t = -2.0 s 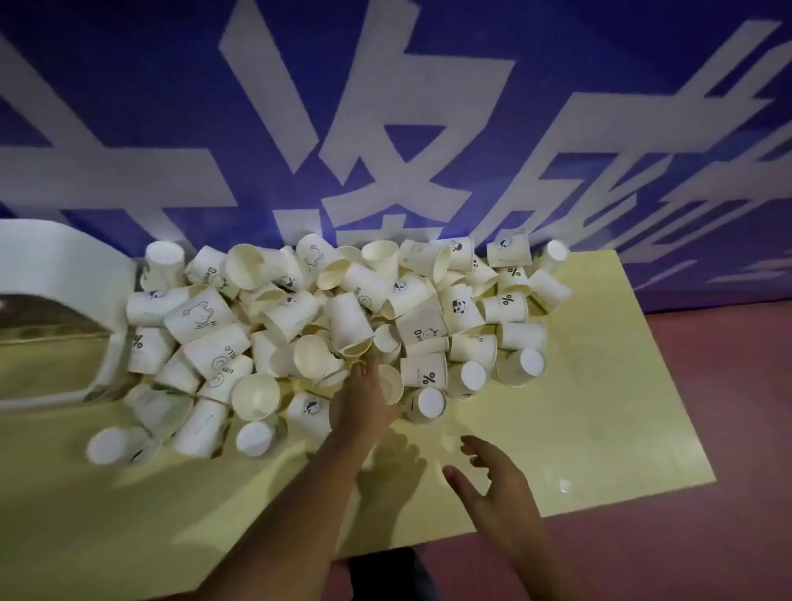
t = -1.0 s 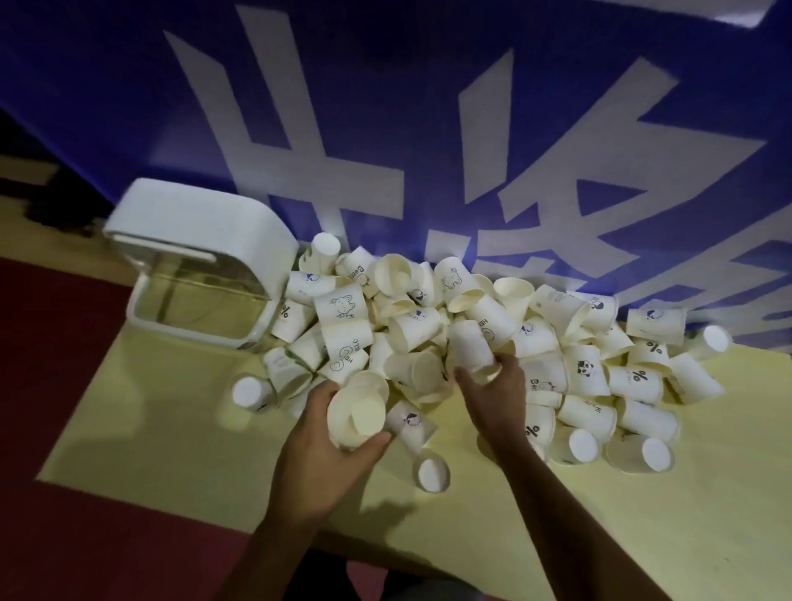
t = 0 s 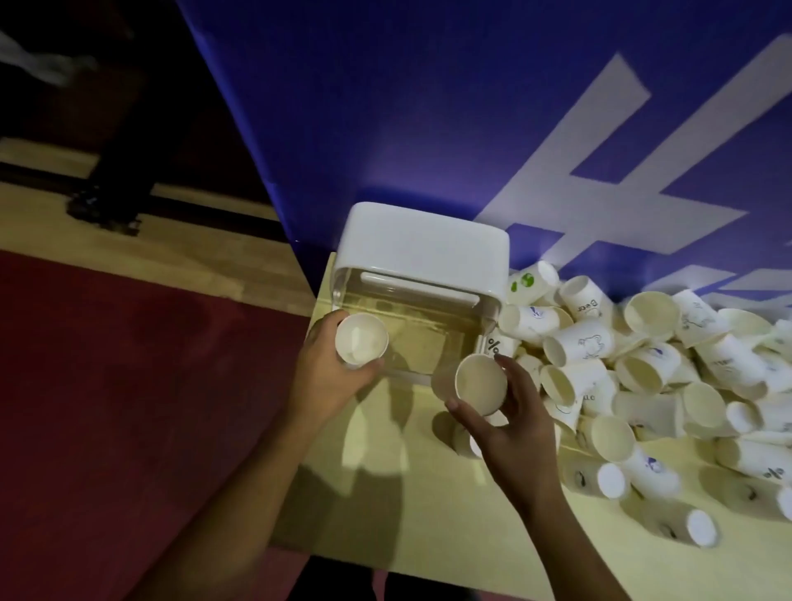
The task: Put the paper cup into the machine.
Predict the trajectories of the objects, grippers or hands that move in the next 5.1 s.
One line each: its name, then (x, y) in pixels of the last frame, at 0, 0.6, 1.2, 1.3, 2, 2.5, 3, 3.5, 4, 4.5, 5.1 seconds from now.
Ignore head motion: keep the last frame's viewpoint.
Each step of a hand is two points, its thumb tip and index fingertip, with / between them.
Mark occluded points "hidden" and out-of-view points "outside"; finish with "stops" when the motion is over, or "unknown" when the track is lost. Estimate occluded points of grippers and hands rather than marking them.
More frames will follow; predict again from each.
white paper cup: (361, 340) (367, 344) (346, 363) (345, 363) hidden hidden hidden hidden hidden hidden hidden
white paper cup: (476, 384) (404, 340) (361, 342) (360, 342) (357, 338) (357, 338) (357, 338) hidden hidden hidden hidden
white paper cup: (469, 440) (469, 440) (469, 440) (469, 440) (469, 440) (489, 465) (492, 485) (364, 362) (359, 335) (349, 337) hidden
white paper cup: (606, 437) (606, 437) (606, 437) (606, 437) (606, 437) (606, 437) (571, 420) (552, 404) (482, 408) (392, 346) (368, 341)
left hand: (381, 367)/(353, 321) (383, 365)/(353, 315) (360, 377)/(354, 321) (361, 376)/(355, 320) (476, 483)/(449, 418) (492, 494)/(474, 451) (498, 503)/(463, 455) (383, 380)/(350, 342) (375, 364)/(356, 315) (353, 362)/(346, 319) (344, 345)/(355, 317)
right hand: (448, 410)/(487, 362) (379, 359)/(416, 323) (347, 352)/(378, 315) (348, 352)/(378, 313) (548, 534)/(542, 518) (634, 475)/(657, 468) (592, 446)/(636, 431) (537, 438)/(581, 404) (445, 425)/(485, 393) (359, 363)/(404, 321) (349, 353)/(375, 314)

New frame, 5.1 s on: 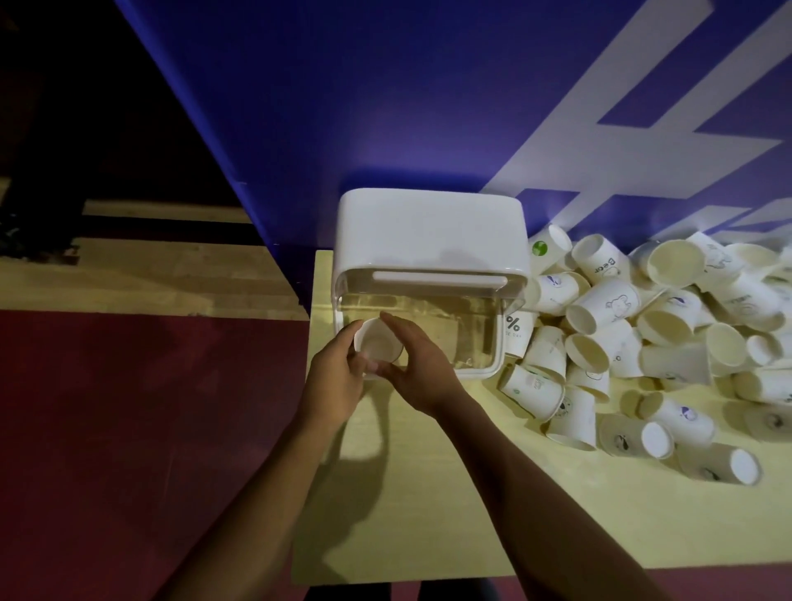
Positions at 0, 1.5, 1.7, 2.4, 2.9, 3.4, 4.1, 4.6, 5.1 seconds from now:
white paper cup with bear drawing: (603, 305) (642, 322) (636, 334) (415, 365) (376, 340) (363, 343) hidden hidden hidden
white paper cup: (676, 263) (671, 265) (660, 267) (541, 342) (468, 356) (401, 330) (376, 339) stops
left hand: (359, 353)/(365, 320) (672, 353)/(636, 295) (670, 365)/(636, 311) (445, 393)/(399, 336) (390, 366)/(373, 318) (384, 369)/(358, 316) (368, 347)/(355, 313) (588, 457)/(556, 417) (600, 442)/(552, 438)
right hand: (368, 362)/(386, 312) (662, 303)/(697, 242) (652, 289)/(676, 242) (540, 366)/(556, 311) (453, 375)/(485, 327) (385, 350)/(417, 301) (367, 365)/(396, 302) (630, 479)/(640, 456) (624, 471)/(643, 439)

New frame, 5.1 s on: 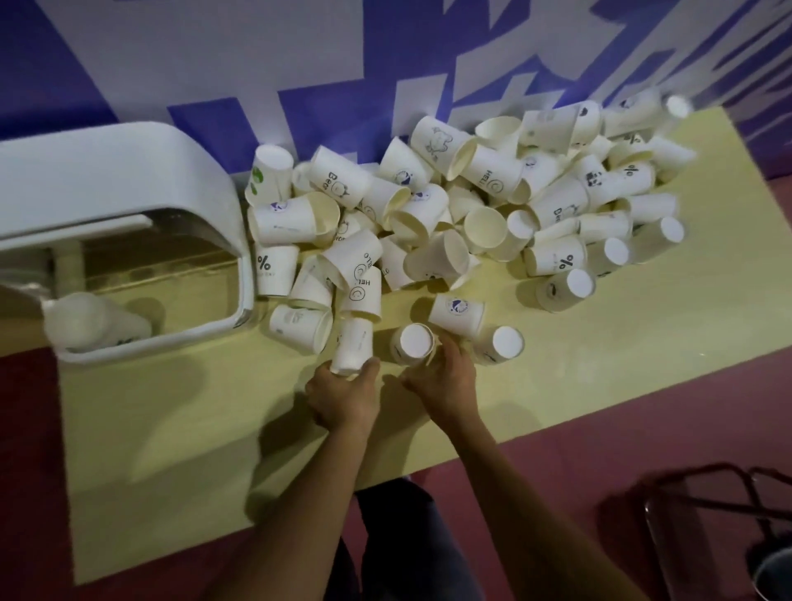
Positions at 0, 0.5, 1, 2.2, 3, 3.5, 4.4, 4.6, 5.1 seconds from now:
white paper cup: (353, 347) (276, 394) (1, 371) (35, 341) hidden hidden hidden hidden hidden
white paper cup: (412, 343) (405, 354) (203, 335) (34, 323) (55, 320) (61, 317) (61, 317) (61, 317) hidden
white paper cup with green print: (301, 327) (301, 327) (301, 327) (301, 327) (301, 327) (267, 332) (180, 346) (55, 333) (59, 318)
white paper cup: (350, 258) (350, 258) (350, 258) (350, 258) (350, 258) (350, 258) (328, 252) (239, 265) (100, 312)
left hand: (376, 358)/(339, 366) (310, 395)/(251, 366) (50, 378)/outside (72, 364)/(16, 302) (7, 335)/(4, 307) (313, 343)/(329, 300) (216, 354)/(153, 326) (93, 338)/(12, 315) (83, 330)/(27, 295)
right hand: (400, 380)/(431, 342) (391, 379)/(415, 338) (177, 389)/(213, 333) outside/(25, 290) (28, 352)/(64, 280) (372, 367)/(365, 358) (318, 283)/(324, 223) (212, 296)/(236, 227) (57, 347)/(112, 279)

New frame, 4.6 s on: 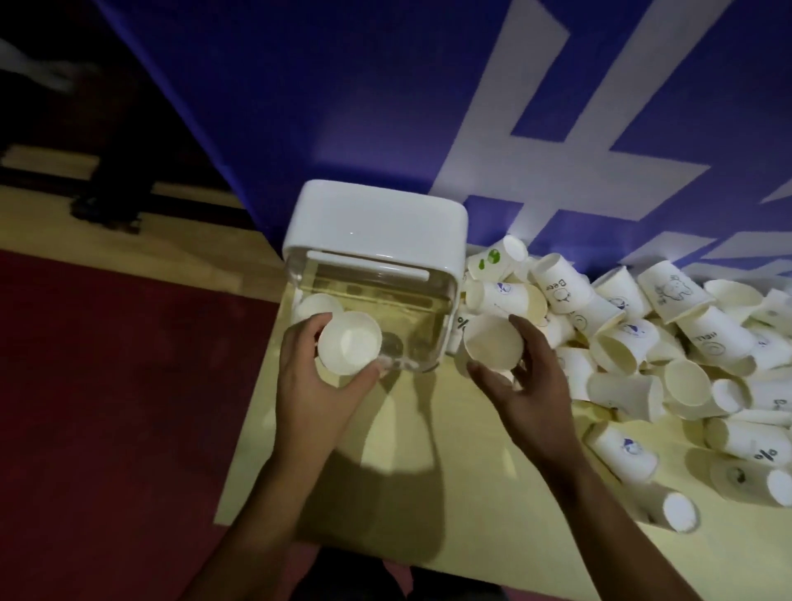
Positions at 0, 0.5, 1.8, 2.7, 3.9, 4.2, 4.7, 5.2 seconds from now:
white paper cup with green print: (349, 343) (320, 316) hidden hidden hidden hidden hidden hidden
white paper cup: (490, 344) (383, 340) (316, 313) (316, 313) hidden hidden hidden hidden
white paper cup with blue logo: (499, 300) (499, 300) (499, 300) (519, 308) (302, 322) (309, 310) (304, 312) hidden
white paper cup: (626, 395) (626, 395) (626, 395) (626, 395) (407, 354) (377, 351) (325, 305) (314, 310)
left hand: (383, 363)/(335, 320) (335, 334)/(310, 291) (321, 337)/(326, 315) (528, 329)/(529, 281) (325, 352)/(293, 296) (325, 335)/(303, 288) (316, 307)/(321, 304) (298, 305)/(309, 286)
right hand: (469, 365)/(507, 316) (360, 360)/(407, 322) (353, 358)/(375, 327) (653, 424)/(692, 419) (382, 365)/(425, 326) (349, 370)/(404, 326) (301, 325)/(344, 280) (297, 327)/(321, 286)

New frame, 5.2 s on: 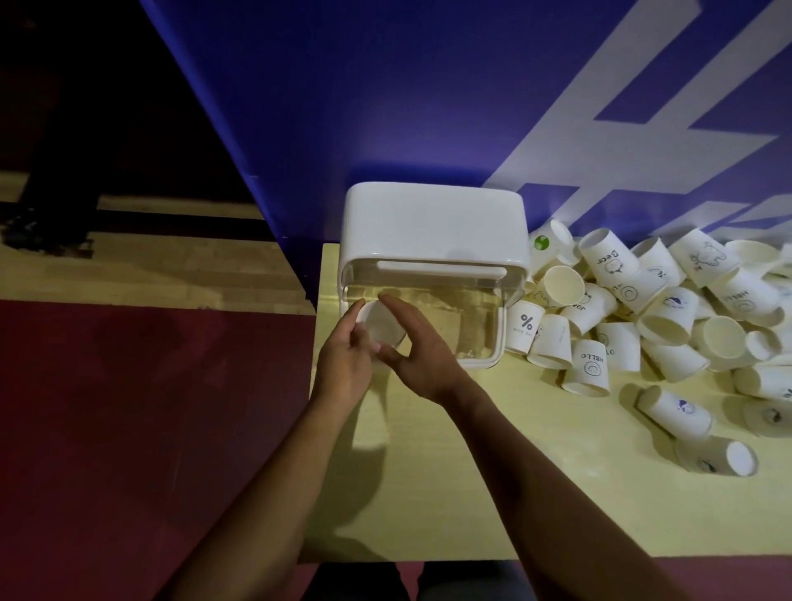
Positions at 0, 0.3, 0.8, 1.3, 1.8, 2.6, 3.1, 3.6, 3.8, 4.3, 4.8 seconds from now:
white paper cup with blue logo: (668, 315) (668, 315) (668, 315) (668, 315) (650, 343) (534, 404) (398, 345) (382, 313) (383, 313) (372, 326) hidden
white paper cup: hidden hidden hidden hidden (663, 349) (647, 359) (642, 342) (506, 361) (488, 358) (413, 321) (381, 320)
left hand: (361, 319)/(365, 297) (363, 322)/(356, 300) (646, 349)/(647, 305) (644, 306)/(671, 279) (680, 365)/(641, 317) (564, 430)/(531, 368) (437, 370)/(379, 315) (405, 335)/(365, 282) (404, 338)/(368, 287) (399, 360)/(366, 305) (391, 366)/(366, 294)
right hand: (370, 344)/(384, 296) (380, 347)/(398, 291) (650, 431)/(640, 418) (762, 413)/(767, 402) (652, 366)/(687, 319) (628, 377)/(666, 383) (629, 364)/(665, 357) (508, 387)/(544, 353) (490, 380)/(523, 341) (387, 349)/(427, 291) (365, 338)/(384, 292)

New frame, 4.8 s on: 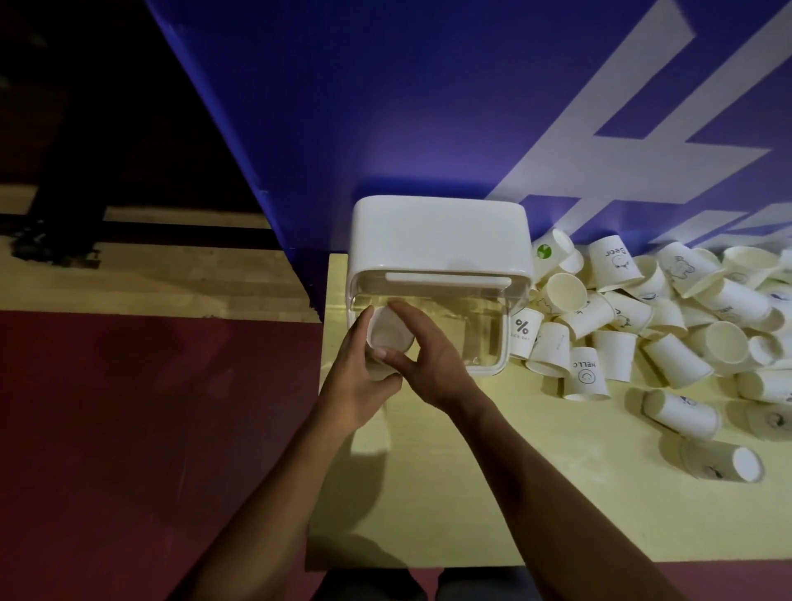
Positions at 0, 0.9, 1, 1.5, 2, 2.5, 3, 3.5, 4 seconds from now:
white HELLO paper cup: (585, 373) (579, 372) (566, 369) (617, 420) (614, 422) (436, 351) (385, 324) (376, 333) hidden
white paper cup with dark logo: (724, 461) (724, 461) (724, 461) (728, 460) (781, 438) (586, 390) (517, 363) (413, 319) (384, 330)
left hand: (401, 375)/(376, 304) (627, 387)/(563, 385) (615, 381)/(556, 394) (676, 435)/(620, 394) (674, 418)/(629, 385) (489, 375)/(437, 326) (414, 343)/(376, 302) (383, 322)/(390, 314) (402, 373)/(373, 303)
right hand: (375, 348)/(393, 302) (651, 463)/(649, 453) (692, 478)/(691, 470) (705, 491)/(725, 451) (758, 458)/(776, 440) (596, 399)/(615, 371) (514, 372)/(547, 339) (387, 349)/(421, 288) (369, 344)/(391, 302)

